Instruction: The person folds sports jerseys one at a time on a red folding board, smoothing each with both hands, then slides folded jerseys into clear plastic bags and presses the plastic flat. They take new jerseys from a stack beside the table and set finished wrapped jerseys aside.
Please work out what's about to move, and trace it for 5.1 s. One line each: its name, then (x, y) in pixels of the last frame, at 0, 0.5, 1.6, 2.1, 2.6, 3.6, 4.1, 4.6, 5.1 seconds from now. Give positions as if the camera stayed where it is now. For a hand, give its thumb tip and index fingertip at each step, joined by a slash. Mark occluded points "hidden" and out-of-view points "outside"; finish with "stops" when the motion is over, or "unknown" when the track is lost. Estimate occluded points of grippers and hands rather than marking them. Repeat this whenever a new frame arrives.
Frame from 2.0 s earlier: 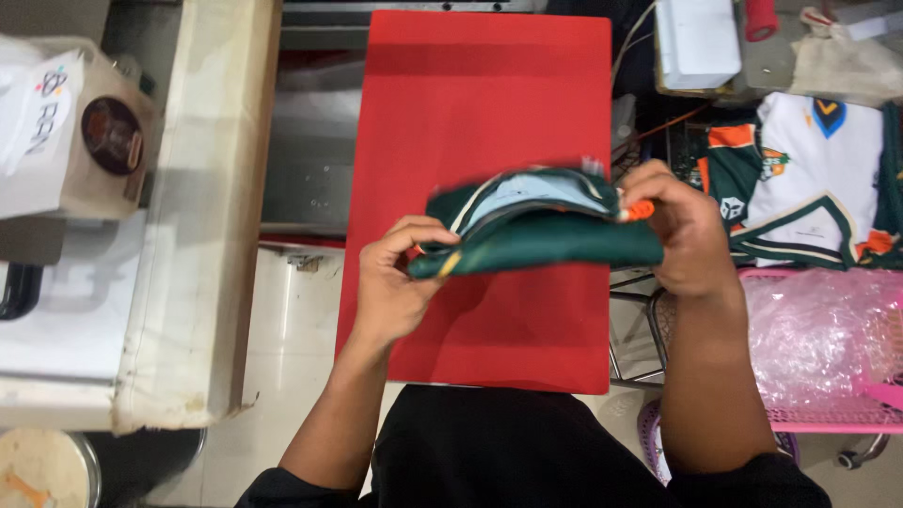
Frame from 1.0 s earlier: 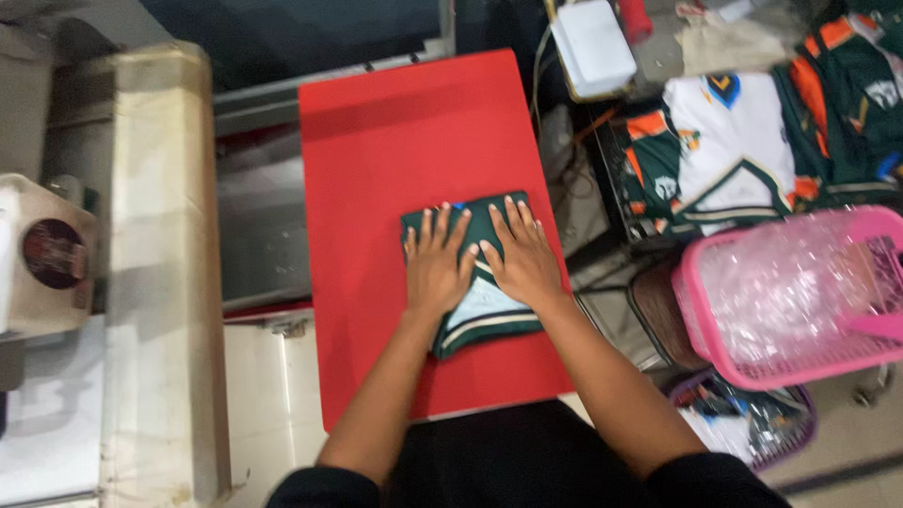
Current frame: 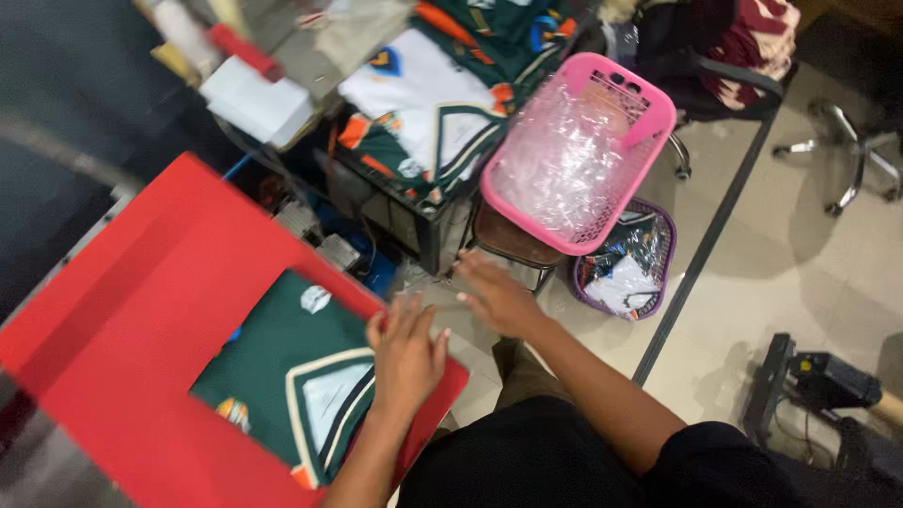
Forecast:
clear plastic bag: hidden hidden (630, 198) (792, 144) outside (618, 118) (393, 223) (154, 373) (218, 358)
left hand: (448, 331)/(434, 305) (518, 174)/(500, 159) (612, 191)/(620, 170) (545, 206)/(572, 171) (666, 117)/(656, 94) (485, 157)/(488, 166) (285, 392)/(283, 377) (217, 481)/outside (251, 452)/(214, 452)
right hand: (459, 297)/(455, 262) (584, 255)/(586, 234) (675, 164)/(644, 169) outside/(851, 126) outside (741, 52)/(722, 101) (474, 63)/(477, 106) (162, 240)/(132, 171) (251, 337)/(212, 313)

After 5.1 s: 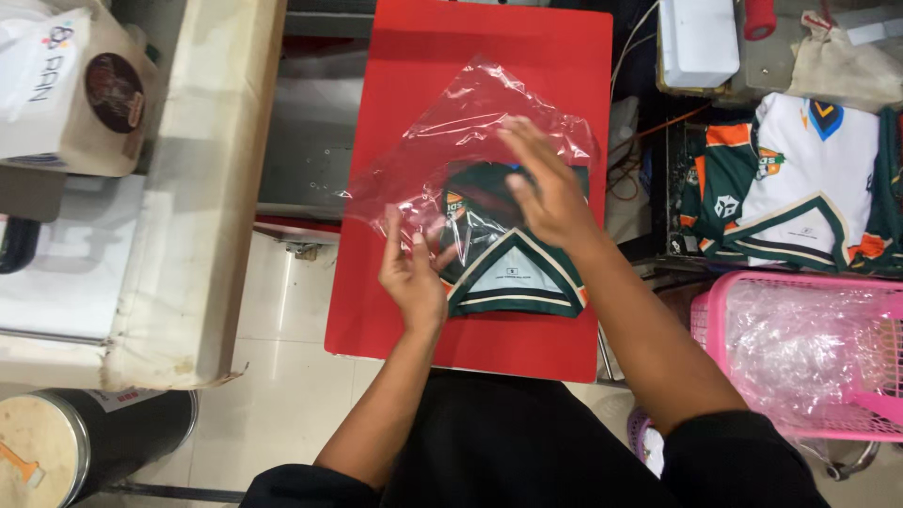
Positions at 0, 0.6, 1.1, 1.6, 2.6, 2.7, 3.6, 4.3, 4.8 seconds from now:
clear plastic bag: (473, 162) (484, 174) (491, 178) (496, 182) (497, 181) (497, 182) (509, 169) (504, 178) (500, 179)
left hand: (419, 236)/(401, 208) (475, 264)/(460, 216) (489, 283)/(480, 239) (510, 310)/(490, 251) (516, 308)/(504, 258) (514, 323)/(505, 268) (471, 278)/(462, 243) (462, 280)/(466, 283) (467, 307)/(466, 294)
right hand: (516, 177)/(515, 135) (505, 298)/(520, 270) (533, 301)/(525, 295) (555, 303)/(543, 300) (545, 298)/(535, 299) (565, 297)/(554, 290) (567, 271)/(581, 268) (580, 277)/(575, 281) (611, 280)/(623, 260)

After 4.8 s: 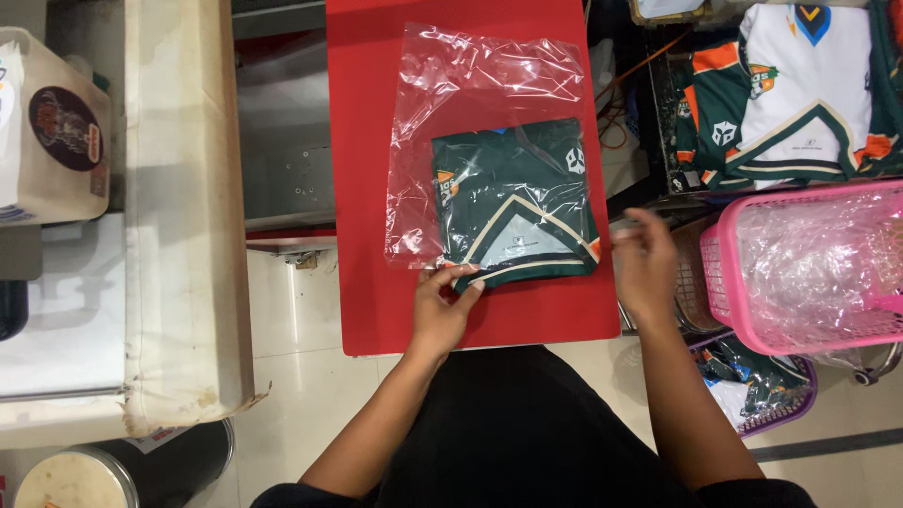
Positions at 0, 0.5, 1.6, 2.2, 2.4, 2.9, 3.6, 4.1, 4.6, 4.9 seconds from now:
folded green jersey: (514, 202) (529, 252) (562, 282) (548, 282) (563, 261) (535, 204) (480, 126) (482, 148) (484, 146) (516, 96)
clear plastic bag: (488, 148) (489, 149) (493, 143) (506, 153) (508, 158) (519, 179) (511, 170) (506, 183) (509, 184) (529, 129)
left hand: (478, 285)/(474, 272) (498, 342)/(500, 320) (446, 257)/(452, 252) (461, 264)/(496, 232) (500, 283)/(530, 249) (570, 322)/(615, 291) (543, 306)/(582, 276) (450, 224)/(440, 219) (484, 203)/(477, 196) (618, 199)/(597, 170)
right hand: (619, 231)/(628, 208) (593, 288)/(609, 273) (597, 336)/(583, 303) (599, 333)/(581, 301) (601, 326)/(590, 288) (559, 282)/(562, 248) (495, 182)/(499, 133) (495, 203)/(506, 152) (494, 226)/(485, 170) (604, 169)/(558, 141)

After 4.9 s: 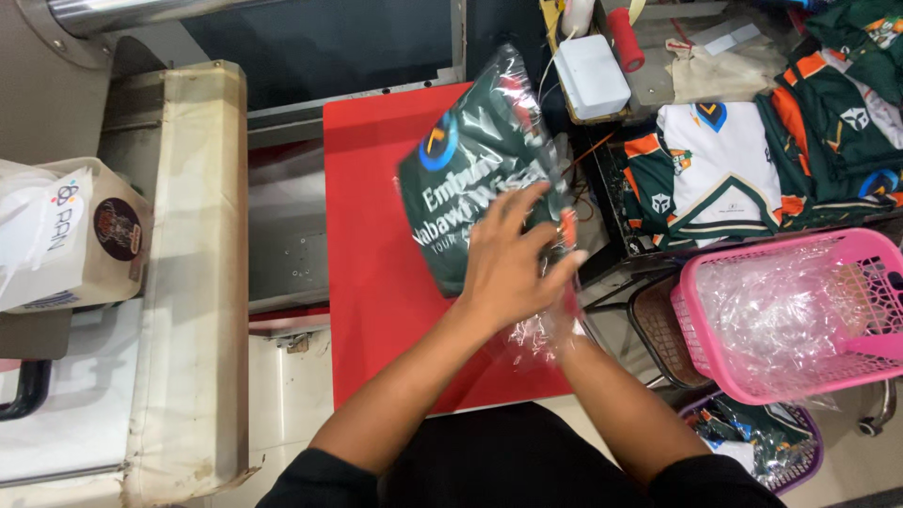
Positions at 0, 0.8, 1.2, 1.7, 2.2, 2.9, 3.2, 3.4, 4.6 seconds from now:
folded green jersey: (480, 183) (469, 213) (470, 211) (467, 217) (468, 242) stops
clear plastic bag: (494, 209) (479, 251) (483, 249) (478, 255) (475, 282) (475, 282) (475, 282) (475, 282) (472, 274)
left hand: (572, 260)/(552, 238) (447, 338)/(445, 348) (444, 363)/(446, 373) (421, 364)/(418, 380) (402, 337)/(372, 320) (466, 242)/(447, 198) (441, 316)/(421, 265) (429, 341)/(422, 299) (425, 419)/(420, 395)
right hand: (562, 238)/(522, 217) (541, 268)/(507, 267) (617, 338)/(607, 332) (585, 310)/(584, 298) (572, 317)/(585, 292) (462, 246)/(466, 199) (516, 310)/(514, 259) (538, 323)/(543, 279) (576, 375)/(580, 372)

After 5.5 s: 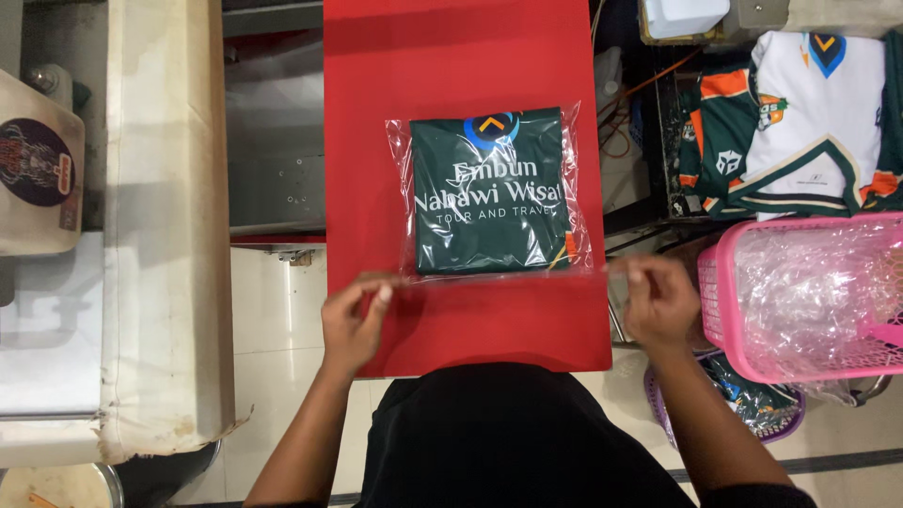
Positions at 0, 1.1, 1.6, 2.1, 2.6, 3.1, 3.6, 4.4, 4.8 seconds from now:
folded green jersey: (492, 190) (492, 190) (492, 190) (492, 190) (492, 190) (492, 190) (506, 241) (492, 253) (492, 253)
clear plastic bag: (491, 198) (490, 193) (491, 191) (491, 191) (490, 191) (491, 189) (506, 239) (492, 253) (492, 253)
left hand: (388, 289)/(393, 284) (410, 213)/(400, 202) (412, 211)/(402, 202) (413, 209)/(403, 203) (408, 196)/(402, 195) (407, 222)/(396, 210) (379, 244)/(379, 243) (497, 258)/(491, 214) (495, 257)/(489, 214)
right hand: (630, 266)/(631, 263) (563, 187)/(578, 176) (562, 183)/(576, 173) (562, 182)/(576, 172) (560, 174)/(575, 167) (594, 209)/(594, 203) (639, 217)/(641, 215) (504, 258)/(510, 215) (504, 256)/(510, 214)

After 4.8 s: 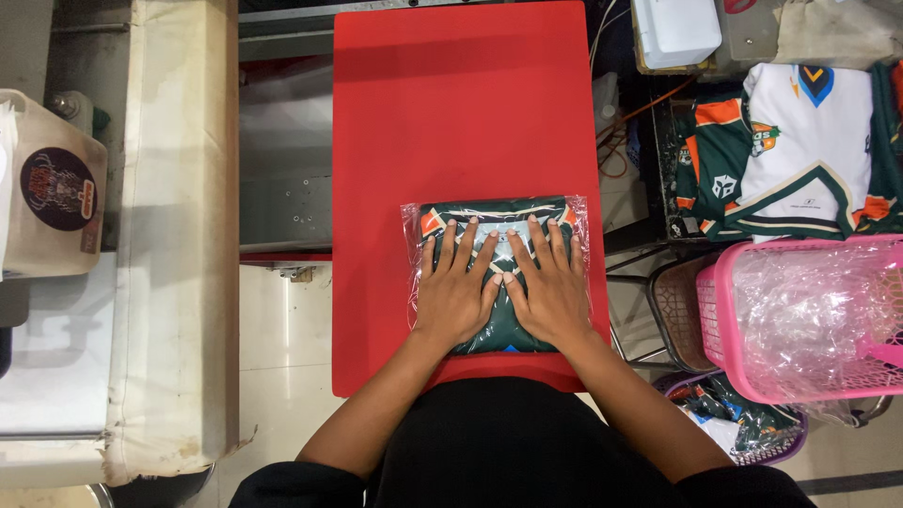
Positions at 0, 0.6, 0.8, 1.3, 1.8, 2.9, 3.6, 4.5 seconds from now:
folded green jersey: (495, 274) (495, 274) (495, 274) (495, 274) (493, 269) (628, 333) outside (838, 456)
clear plastic bag: (495, 274) (495, 274) (495, 274) (495, 274) (489, 269) (627, 329) outside (838, 456)
left hand: (497, 277)/(492, 234) (499, 276)/(491, 235) (499, 276)/(491, 235) (499, 274)/(492, 231) (434, 266)/(402, 228) (587, 317)/(584, 301) outside (699, 371)/(726, 353)
right hand: (507, 276)/(512, 235) (506, 275)/(510, 234) (505, 275)/(510, 234) (505, 272)/(510, 231) (562, 278)/(588, 244) (679, 383)/(684, 367) outside (752, 415)/(759, 407)

